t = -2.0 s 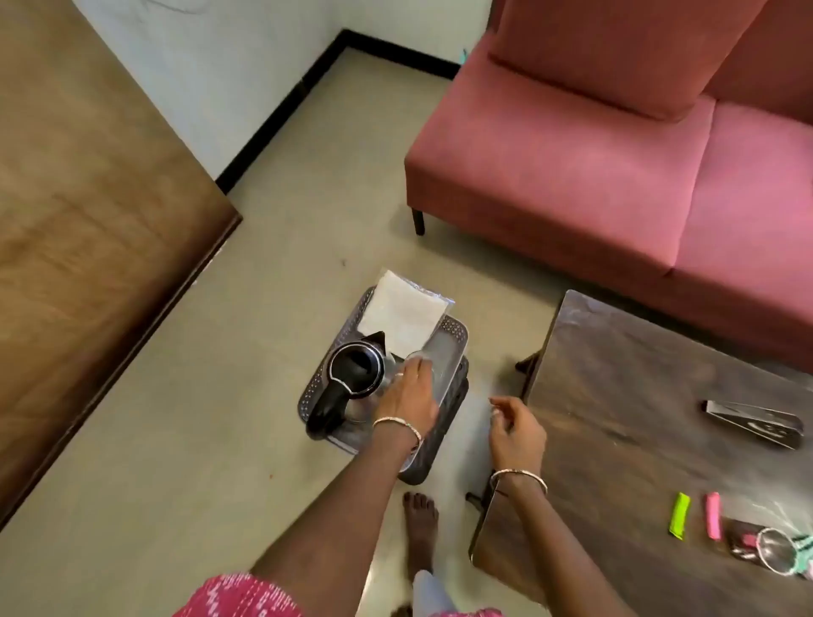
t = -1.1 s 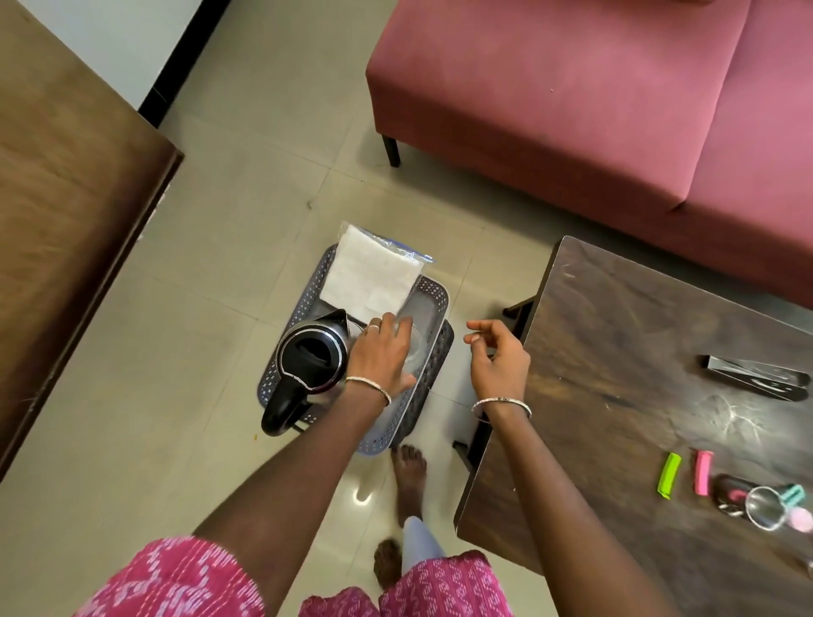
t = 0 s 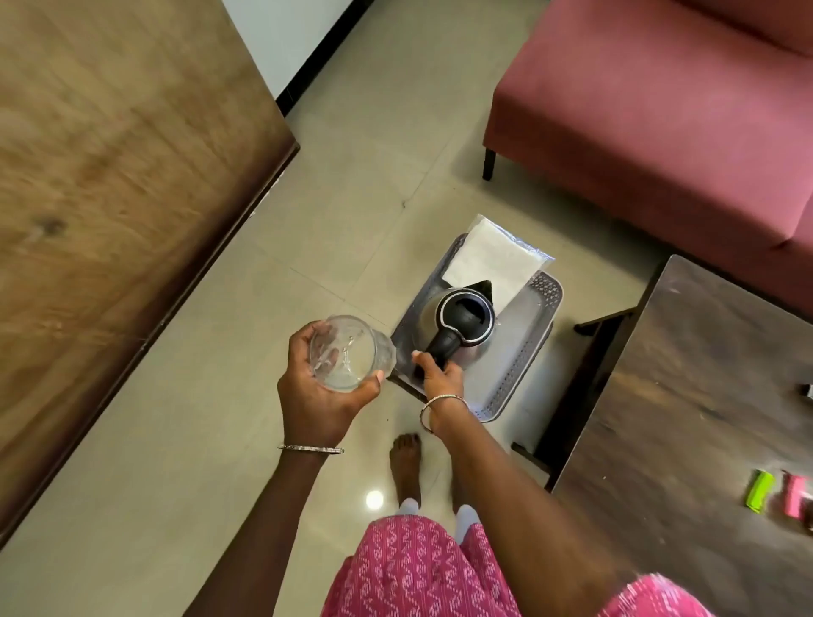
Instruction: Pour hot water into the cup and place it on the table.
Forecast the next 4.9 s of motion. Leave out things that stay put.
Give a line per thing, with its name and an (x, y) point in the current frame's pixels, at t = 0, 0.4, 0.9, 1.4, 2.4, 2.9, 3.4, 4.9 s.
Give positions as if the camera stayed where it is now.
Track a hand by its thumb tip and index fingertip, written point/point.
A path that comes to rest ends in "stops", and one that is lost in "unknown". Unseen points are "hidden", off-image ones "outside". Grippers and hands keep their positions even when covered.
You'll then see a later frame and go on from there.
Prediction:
clear drinking glass: (349, 354) (344, 334) (367, 326) (380, 341) (391, 341) (391, 337) (400, 338) (406, 349)
steel kettle with black handle: (459, 327) (468, 333) (467, 354) (465, 350) (472, 359) (483, 365) (513, 368) (530, 391)
left hand: (380, 372)/(329, 325) (375, 359)/(332, 304) (389, 360)/(359, 302) (398, 379)/(373, 315) (412, 377)/(383, 316) (412, 375)/(381, 310) (425, 376)/(391, 305) (432, 387)/(397, 319)
right hand: (413, 355)/(417, 358) (466, 368)/(476, 377) (479, 352)/(527, 379) (453, 341)/(545, 353) (444, 354)/(524, 357) (460, 362)/(546, 360) (481, 365)/(579, 360) (486, 379)/(606, 371)

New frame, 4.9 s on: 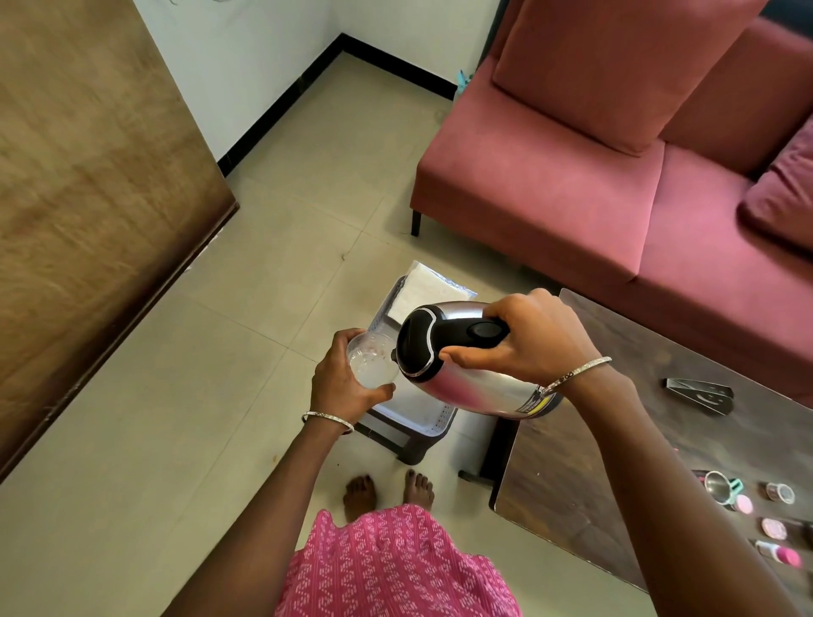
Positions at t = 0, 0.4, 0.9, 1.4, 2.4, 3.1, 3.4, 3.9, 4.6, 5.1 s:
clear drinking glass: (372, 360) (371, 358) (367, 357) (364, 357) (360, 355) (361, 352) (361, 348) (344, 347) (331, 356) (321, 355)
steel kettle with black handle: (473, 357) (469, 359) (467, 355) (466, 354) (462, 352) (461, 351) (458, 349) (433, 352) (400, 355) (400, 360)
left hand: (396, 389)/(363, 336) (393, 388)/(359, 334) (391, 386)/(357, 332) (388, 385)/(355, 332) (385, 382)/(352, 331) (384, 380)/(352, 329) (384, 376)/(352, 325) (368, 374)/(336, 327) (354, 381)/(324, 337) (344, 380)/(314, 335)
right hand: (443, 355)/(518, 340) (439, 355)/(510, 342) (435, 353)/(512, 337) (430, 351)/(508, 334) (423, 344)/(496, 327) (419, 338)/(490, 323) (427, 333)/(497, 322) (437, 328)/(457, 348) (399, 359)/(407, 364) (380, 378)/(387, 383)

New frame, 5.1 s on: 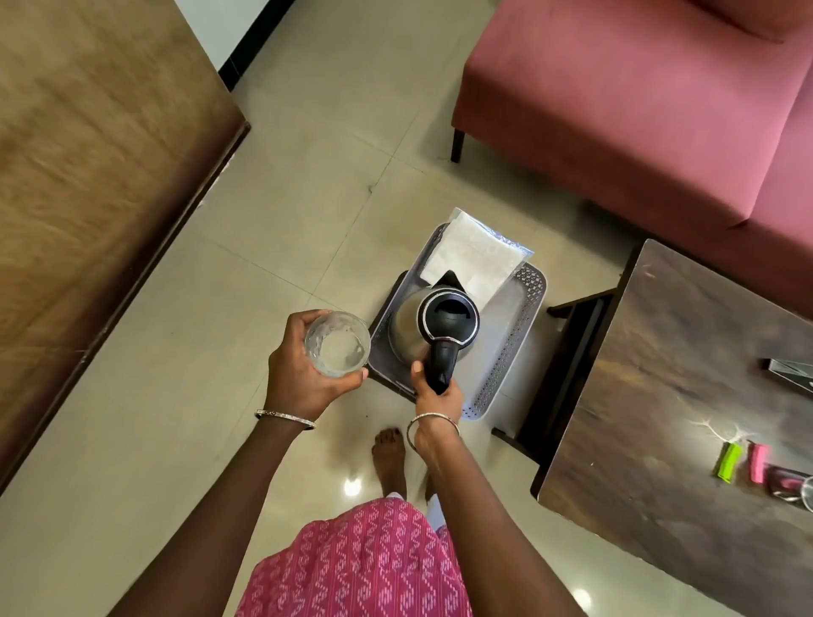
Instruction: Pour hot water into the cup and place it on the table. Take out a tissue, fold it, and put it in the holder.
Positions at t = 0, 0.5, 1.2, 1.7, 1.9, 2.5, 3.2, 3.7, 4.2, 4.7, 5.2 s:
clear drinking glass: (338, 345) (338, 364) (500, 490) outside outside outside outside outside outside outside outside
left hand: (367, 377)/(328, 318) (370, 402)/(329, 340) (545, 574)/(517, 472) outside outside outside outside outside outside outside outside
right hand: (413, 362)/(420, 368) (387, 367)/(402, 370) (522, 540)/(540, 456) outside outside outside outside outside outside outside outside

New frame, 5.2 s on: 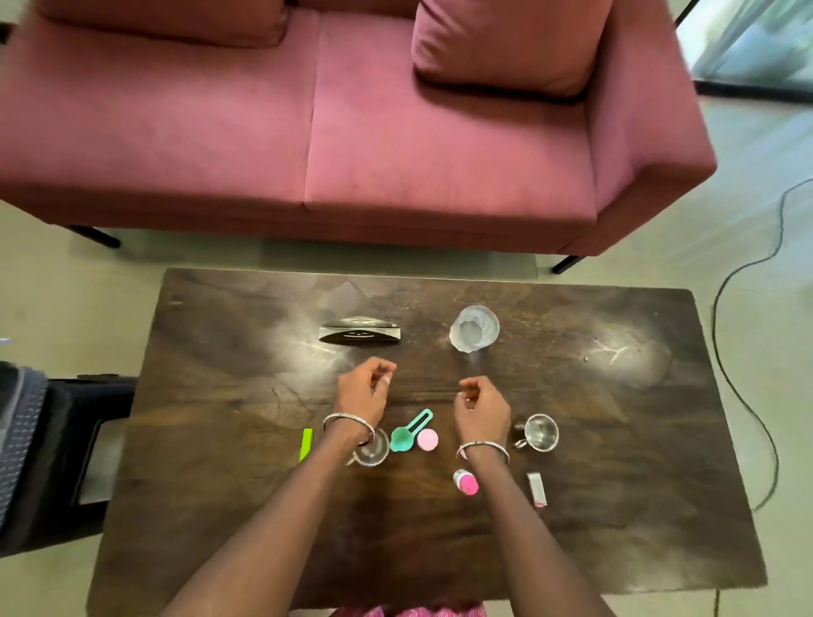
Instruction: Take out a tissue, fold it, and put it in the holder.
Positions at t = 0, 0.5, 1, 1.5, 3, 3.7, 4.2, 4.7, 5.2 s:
left hand: (384, 379)/(395, 371) (136, 519)/(147, 510) outside outside outside unknown
right hand: (463, 398)/(459, 387) (252, 498)/(249, 495) outside outside outside unknown

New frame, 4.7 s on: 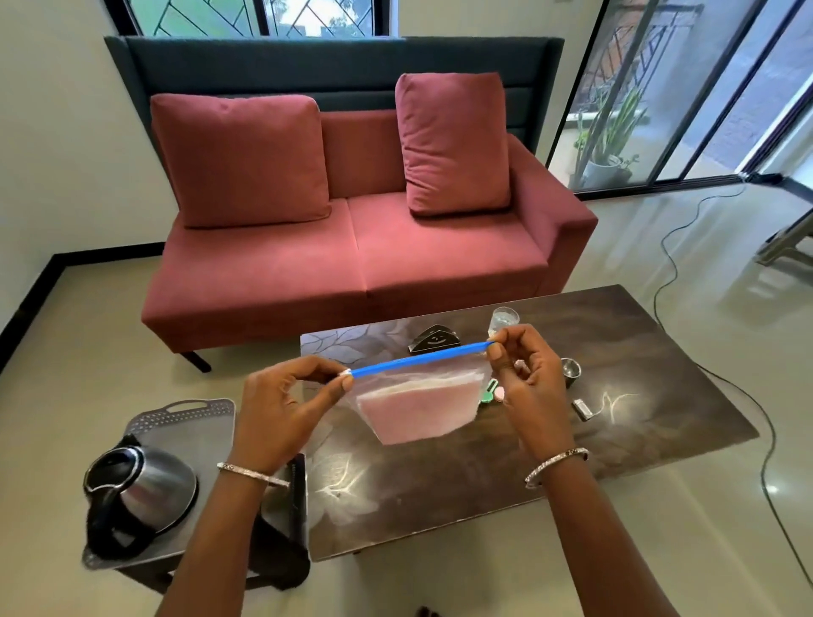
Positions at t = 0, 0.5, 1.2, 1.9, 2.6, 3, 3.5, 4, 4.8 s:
blue-zip plastic bag of tissues: (419, 397) (410, 380) (413, 297) (418, 290) (417, 285) (435, 302) (423, 309) (419, 311) (429, 311)
left hand: (353, 379)/(349, 374) (405, 335)/(401, 328) (404, 258)/(403, 254) (412, 271)/(423, 275) (413, 272)/(419, 271) (403, 287)/(403, 286) (428, 285)/(425, 286) (368, 308)/(369, 323) (380, 307)/(383, 306)
right hand: (491, 346)/(491, 346) (467, 349)/(458, 323) (431, 282)/(434, 278) (410, 284)/(416, 279) (427, 280)/(427, 282) (451, 276)/(452, 271) (435, 300)/(440, 307) (442, 296)/(440, 286) (448, 281)/(460, 284)

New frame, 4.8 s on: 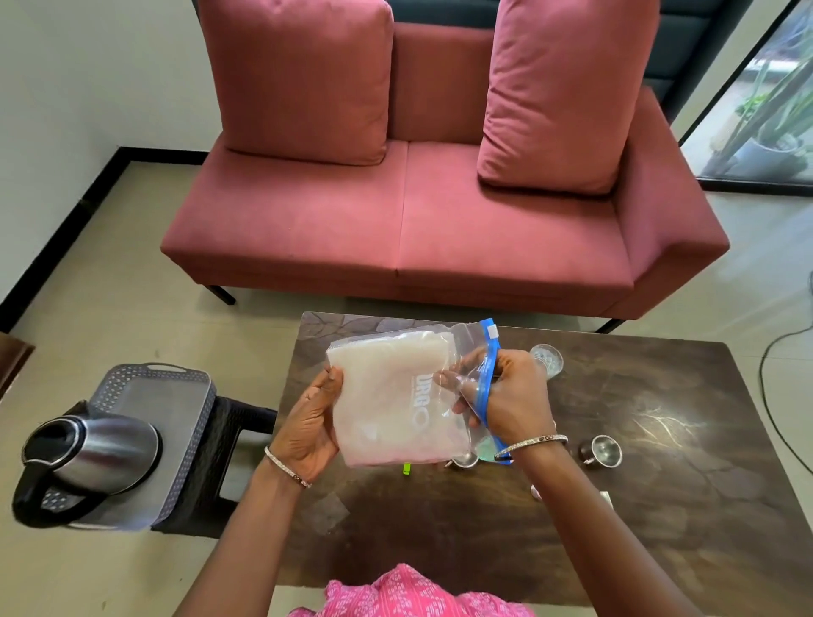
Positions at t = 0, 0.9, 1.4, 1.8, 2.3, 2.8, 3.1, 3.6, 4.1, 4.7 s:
blue-zip plastic bag of tissues: (406, 396) (388, 402) (379, 401) (385, 410) (403, 412) (394, 438) (355, 447) (353, 428) (355, 437) (355, 437)
single white tissue: hidden (464, 363) (522, 355) (451, 382) (440, 367) (394, 393) (396, 393) (418, 387) (404, 377) (395, 388)
left hand: (340, 371)/(355, 359) (327, 382)/(345, 377) (319, 386)/(343, 382) (329, 388)/(348, 383) (352, 398)/(337, 383) (369, 414)/(366, 416) (342, 441)/(343, 443) (332, 402)/(332, 405) (380, 354)/(388, 356) (366, 367)/(367, 361)
right hand: (436, 374)/(455, 380) (463, 353)/(461, 358) (537, 338)/(534, 309) (462, 356)/(451, 336) (442, 374)/(455, 352) (395, 419)/(401, 402) (409, 403)/(410, 388) (430, 391)/(454, 349) (412, 371)/(413, 369) (428, 418)/(436, 401)

